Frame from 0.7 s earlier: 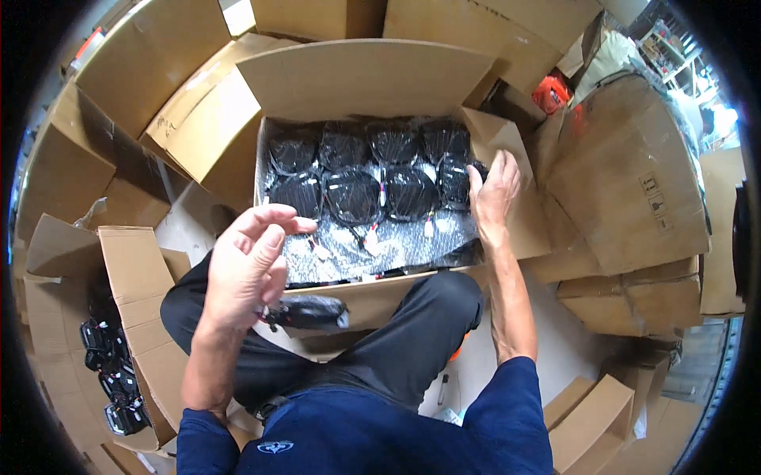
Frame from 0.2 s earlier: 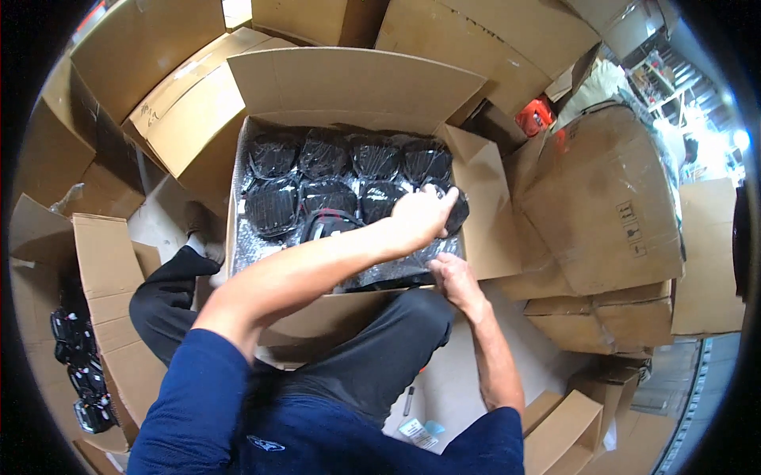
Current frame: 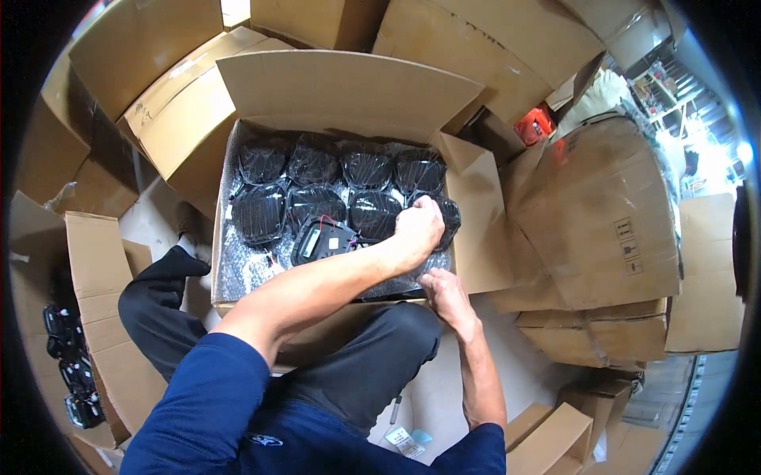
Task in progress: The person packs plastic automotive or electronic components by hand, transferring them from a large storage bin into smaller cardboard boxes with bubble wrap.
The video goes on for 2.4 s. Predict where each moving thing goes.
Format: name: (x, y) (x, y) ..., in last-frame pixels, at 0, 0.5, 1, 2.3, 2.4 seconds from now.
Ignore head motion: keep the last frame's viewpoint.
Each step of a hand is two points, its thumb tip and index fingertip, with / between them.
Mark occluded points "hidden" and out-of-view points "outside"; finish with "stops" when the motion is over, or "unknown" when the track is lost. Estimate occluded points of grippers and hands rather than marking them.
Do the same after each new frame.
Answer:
black plastic-wrapped component: (436, 218) (437, 215) (423, 204) (318, 243) (318, 243)
black plastic-wrapped component with wires: (325, 243) (325, 243) (325, 243) (290, 316) (287, 307)
left hand: (431, 239)/(427, 205) (432, 229)/(440, 205) (426, 221)/(431, 200) outside/(309, 464) (301, 460)/(311, 446)
right hand: (427, 285)/(425, 286) (424, 288)/(420, 282) (420, 158)/(418, 154) (263, 306)/(253, 291) (258, 293)/(254, 275)

